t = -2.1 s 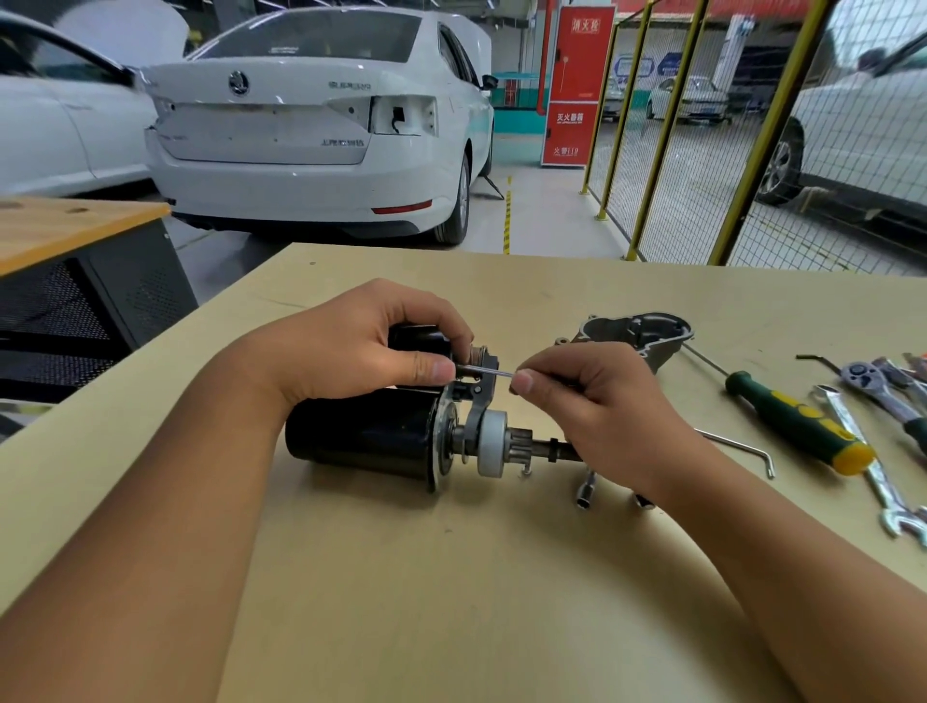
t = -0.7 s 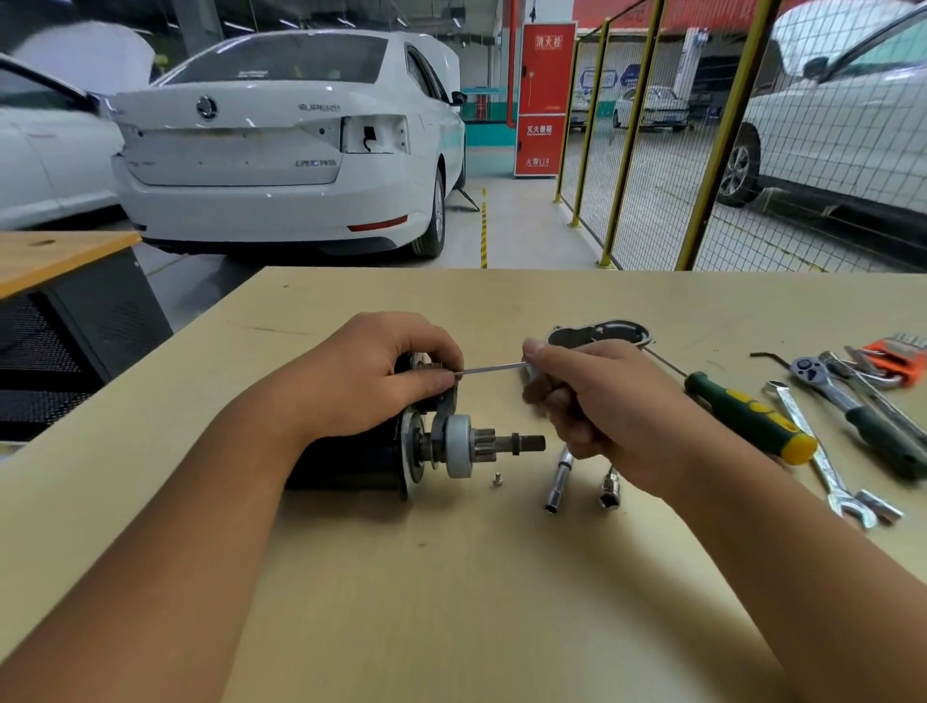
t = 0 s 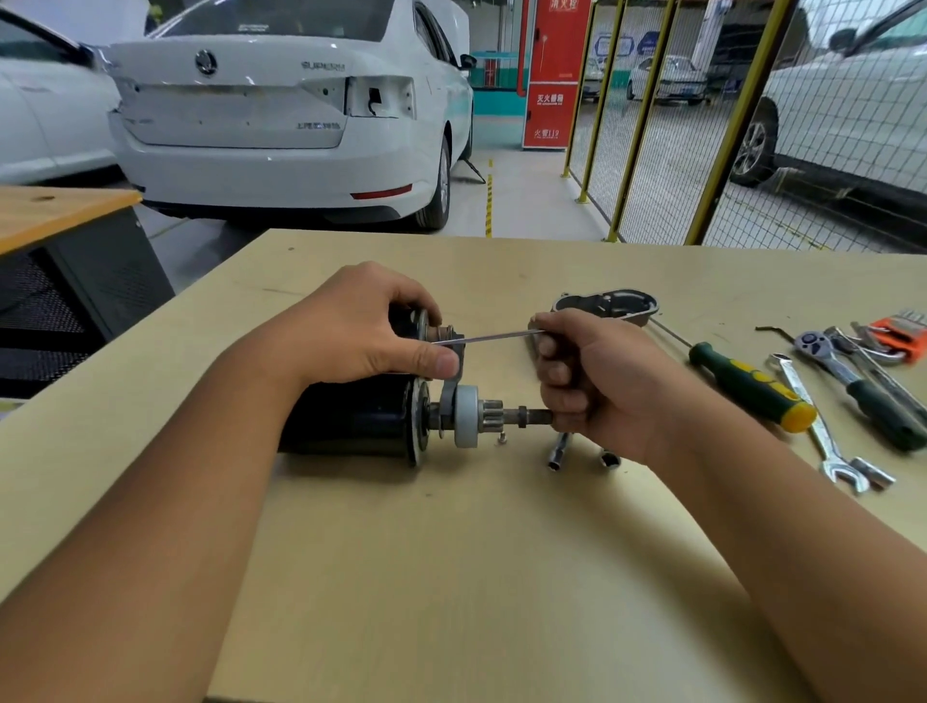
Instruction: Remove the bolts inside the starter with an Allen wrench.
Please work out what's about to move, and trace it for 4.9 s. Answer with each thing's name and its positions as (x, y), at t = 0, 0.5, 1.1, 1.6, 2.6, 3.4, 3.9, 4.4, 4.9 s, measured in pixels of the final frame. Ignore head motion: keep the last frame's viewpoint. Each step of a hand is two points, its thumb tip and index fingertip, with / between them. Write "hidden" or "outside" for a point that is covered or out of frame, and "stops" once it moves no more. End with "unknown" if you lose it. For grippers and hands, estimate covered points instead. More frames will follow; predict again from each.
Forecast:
left hand: (460, 365)/(444, 332) (482, 366)/(460, 320) (451, 277)/(444, 324) (464, 340)/(458, 334) (463, 336)/(456, 332) (464, 330)/(448, 325) stops
right hand: (535, 326)/(554, 353) (534, 335)/(552, 356) (543, 338)/(534, 359) (550, 311)/(521, 343) (543, 352)/(531, 351) (535, 328)/(545, 281) (555, 294)/(542, 331) (530, 320)/(516, 376) (554, 291)/(529, 326)

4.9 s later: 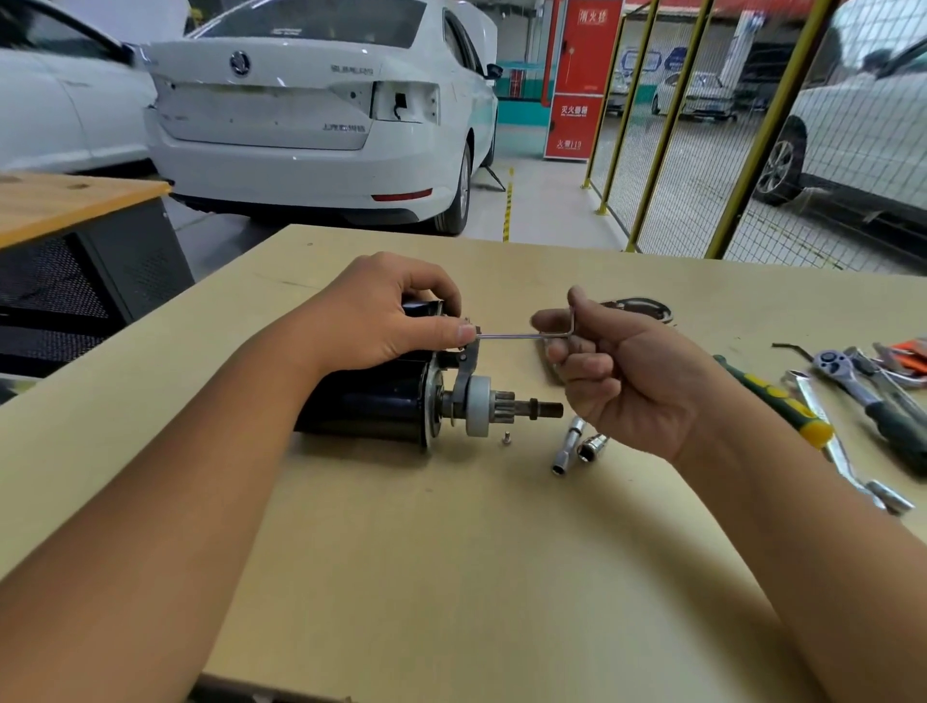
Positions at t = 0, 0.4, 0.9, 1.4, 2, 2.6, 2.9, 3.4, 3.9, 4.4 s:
silver Allen wrench: (521, 336) (520, 341) (508, 344) (522, 345) (519, 339) (495, 354) (500, 347) stops
left hand: (469, 330)/(457, 322) (479, 351)/(462, 317) (471, 355)/(461, 318) (486, 345)/(490, 344) (479, 347)/(485, 344) (476, 302)/(465, 300) (477, 320)/(453, 327) (475, 316)/(453, 324) (470, 308)/(452, 321) (462, 271)/(438, 324)
right hand: (566, 292)/(539, 326) (558, 303)/(558, 354) (533, 348)/(551, 369) (528, 358)/(556, 365) (542, 319)/(583, 374) (526, 363)/(553, 370) (525, 350)/(540, 357) (559, 290)/(522, 342) (541, 356)/(541, 371) (536, 327)/(532, 369)

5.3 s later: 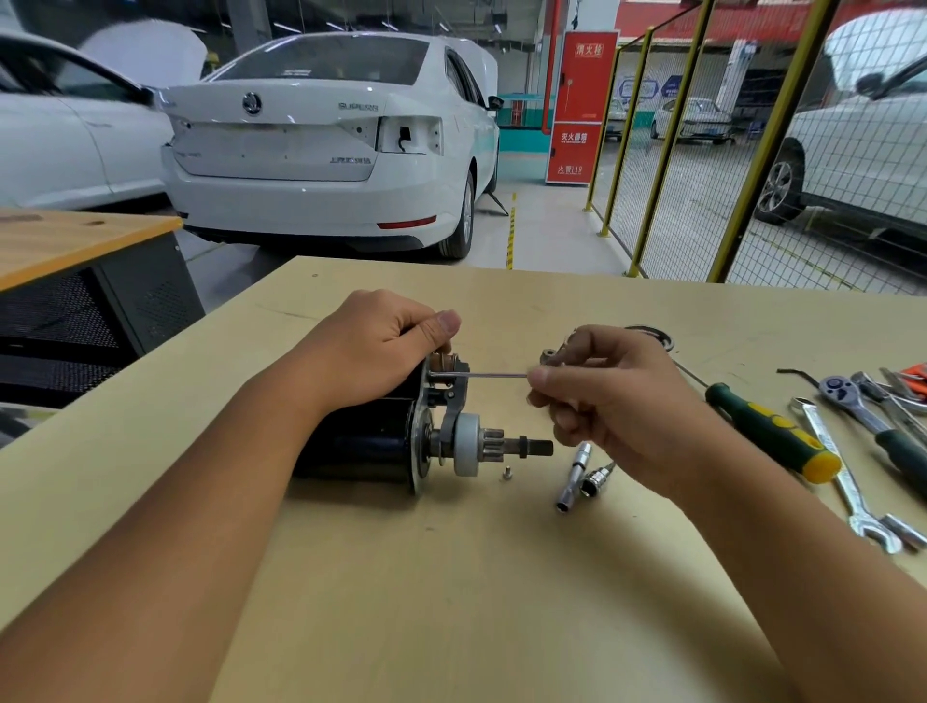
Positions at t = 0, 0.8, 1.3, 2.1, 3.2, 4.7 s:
left hand: (457, 311)/(433, 356) (458, 312)/(428, 354) (454, 307)/(437, 353) (469, 366)/(454, 358) (463, 371)/(448, 360) (455, 385)/(452, 363)
right hand: (527, 377)/(557, 383) (546, 386)/(554, 414) (545, 357)/(537, 380) (536, 365)/(545, 343) (543, 388)/(535, 373) (531, 349)/(554, 429)

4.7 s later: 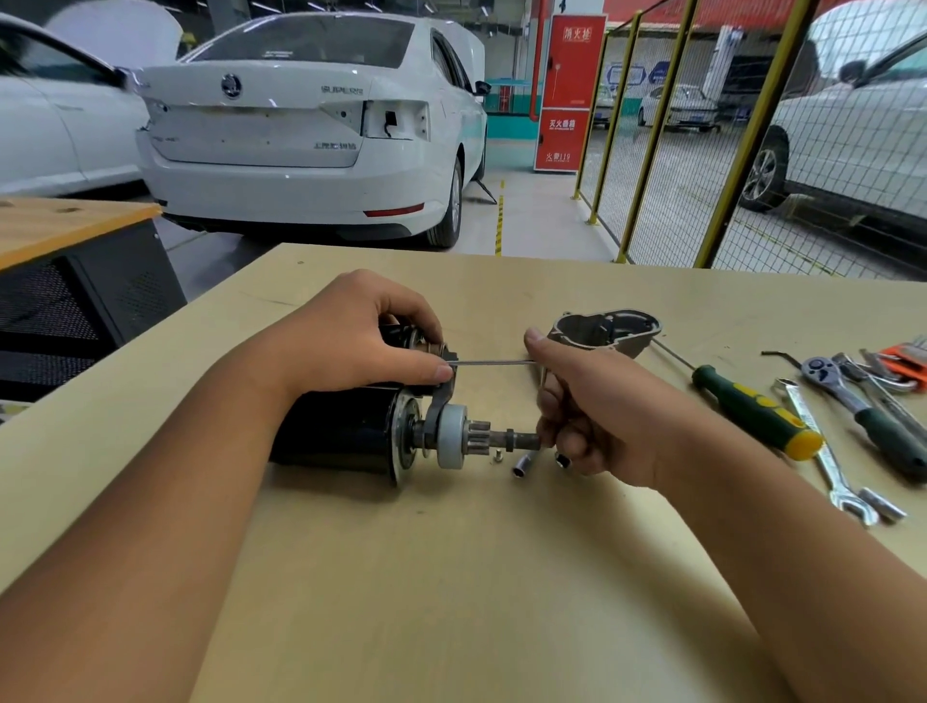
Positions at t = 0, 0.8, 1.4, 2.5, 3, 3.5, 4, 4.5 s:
silver Allen wrench: (495, 362) (494, 367) (491, 364) (494, 366) (493, 362) (490, 368) (467, 387) (466, 384)
small black solenoid cylinder: (400, 338) (396, 336) (393, 337) (396, 338) (395, 337) (396, 338) (379, 338) (367, 353)
left hand: (446, 370)/(442, 348) (447, 372)/(442, 349) (448, 371)/(440, 345) (449, 374)/(438, 346) (447, 376)/(436, 347) (448, 372)/(440, 345) (429, 382)/(448, 326) (396, 364)/(410, 338)
right hand: (521, 333)/(545, 413) (533, 324)/(531, 396) (525, 337)/(530, 386) (533, 325)/(529, 391) (531, 342)/(526, 387) (526, 379)/(525, 368) (487, 403)/(484, 399) (493, 396)/(484, 393)

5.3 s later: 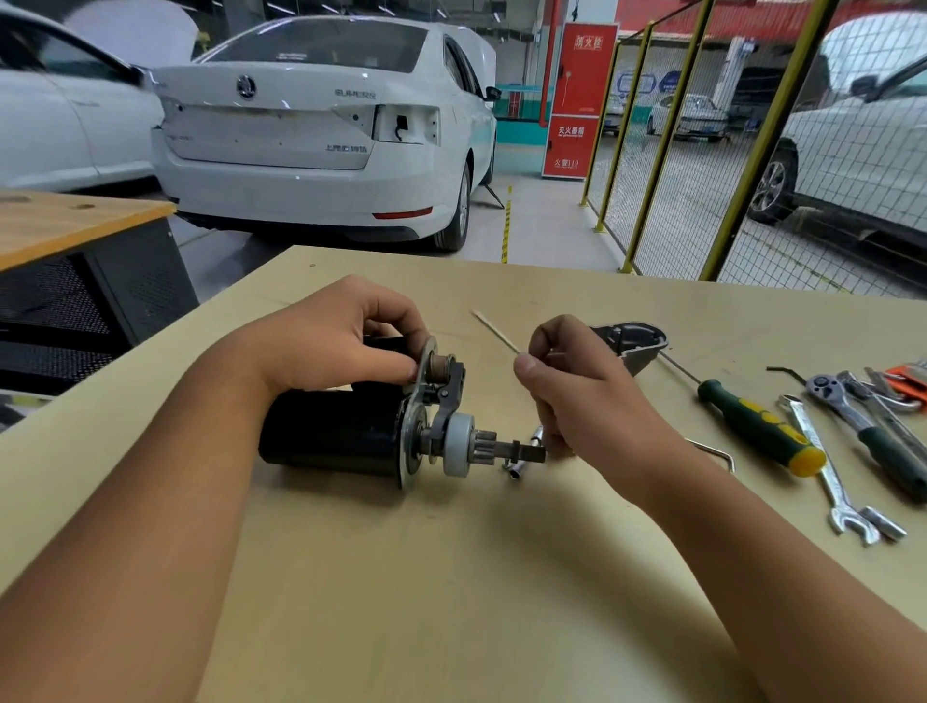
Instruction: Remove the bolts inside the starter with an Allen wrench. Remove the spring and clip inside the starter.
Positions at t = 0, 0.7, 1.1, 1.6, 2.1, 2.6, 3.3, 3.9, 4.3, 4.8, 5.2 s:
silver Allen wrench: (507, 342) (431, 378) (449, 358) (511, 340) (517, 344) (557, 309) (409, 507) (519, 454) (560, 361) (556, 364) (526, 405)
black starter motor: (384, 435) (384, 431) (384, 433) (397, 425) (392, 420) (390, 400) (393, 390) (396, 390) (395, 396) (396, 394) (392, 403)
short metal pin: hidden hidden hidden hidden (444, 469) (444, 469) (469, 470) (488, 471) stops
left hand: (411, 369)/(425, 360) (412, 371)/(427, 367) (437, 372)/(424, 372) (446, 359)/(421, 363) (466, 389)/(444, 380) (407, 437)/(438, 365) (419, 399)/(432, 347) (419, 411)/(429, 349) (416, 414)/(430, 357) (423, 321)/(424, 320) (406, 362)/(402, 370)
right hand: (519, 359)/(533, 369) (428, 370)/(428, 370) (445, 367)/(441, 378) (499, 359)/(498, 370) (507, 359)/(507, 373) (536, 317)/(520, 363) (414, 475)/(408, 473) (506, 465)/(513, 460) (529, 361)/(540, 389) (530, 362)/(524, 347) (502, 403)/(497, 402)

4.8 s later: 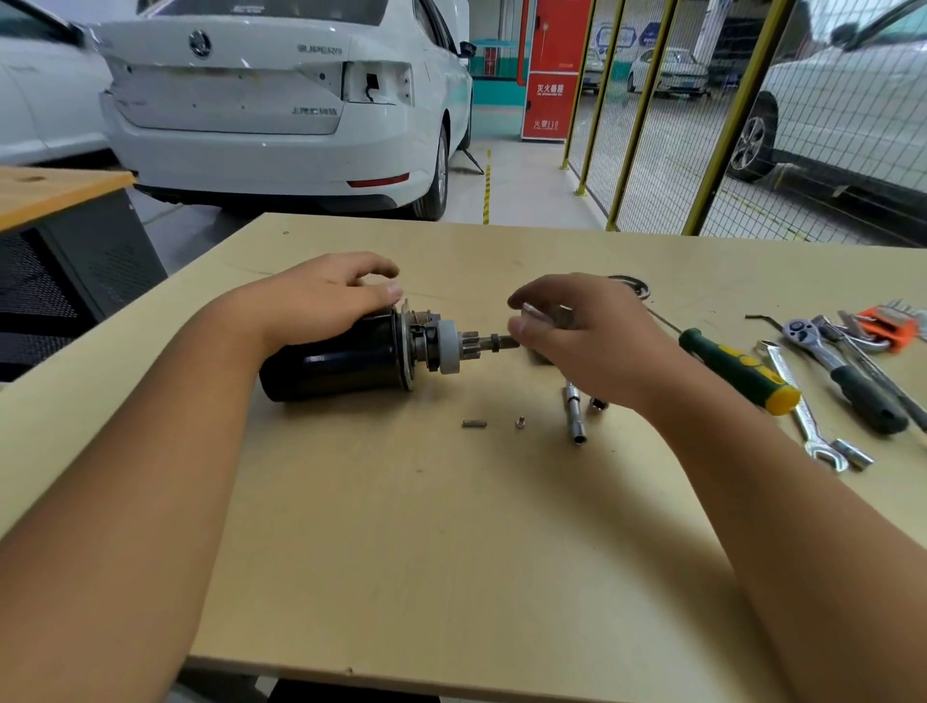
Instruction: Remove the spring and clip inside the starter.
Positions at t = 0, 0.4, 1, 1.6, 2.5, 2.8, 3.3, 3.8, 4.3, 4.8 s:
silver Allen wrench: (539, 315) (510, 358) (513, 359) (503, 299) (475, 353) (490, 367) (547, 297) (493, 352) (525, 333) (509, 359)
black starter motor: (380, 355) (375, 365) (377, 370) (376, 344) (321, 310) (353, 331) (400, 337) (389, 340) (392, 350) (405, 361)
small black solenoid cylinder: (365, 314) (362, 317) (359, 321) hidden hidden hidden hidden (373, 298) (375, 303) (388, 311)
left hand: (403, 279)/(404, 279) (388, 322)/(384, 331) (369, 318)/(366, 317) (408, 385)/(446, 319) (340, 294)/(375, 261) (384, 344)/(412, 305) (439, 380)/(445, 312) (375, 298)/(375, 310) (373, 312)/(370, 302) (412, 316)/(391, 333)
right hand: (513, 313)/(506, 300) (486, 357)/(481, 356) (488, 361)/(485, 361) (484, 295)/(475, 307) (495, 357)/(481, 366) (496, 371)/(490, 373) (527, 298)/(532, 322) (472, 357)/(484, 367) (482, 332)/(488, 299) (458, 348)/(462, 298)

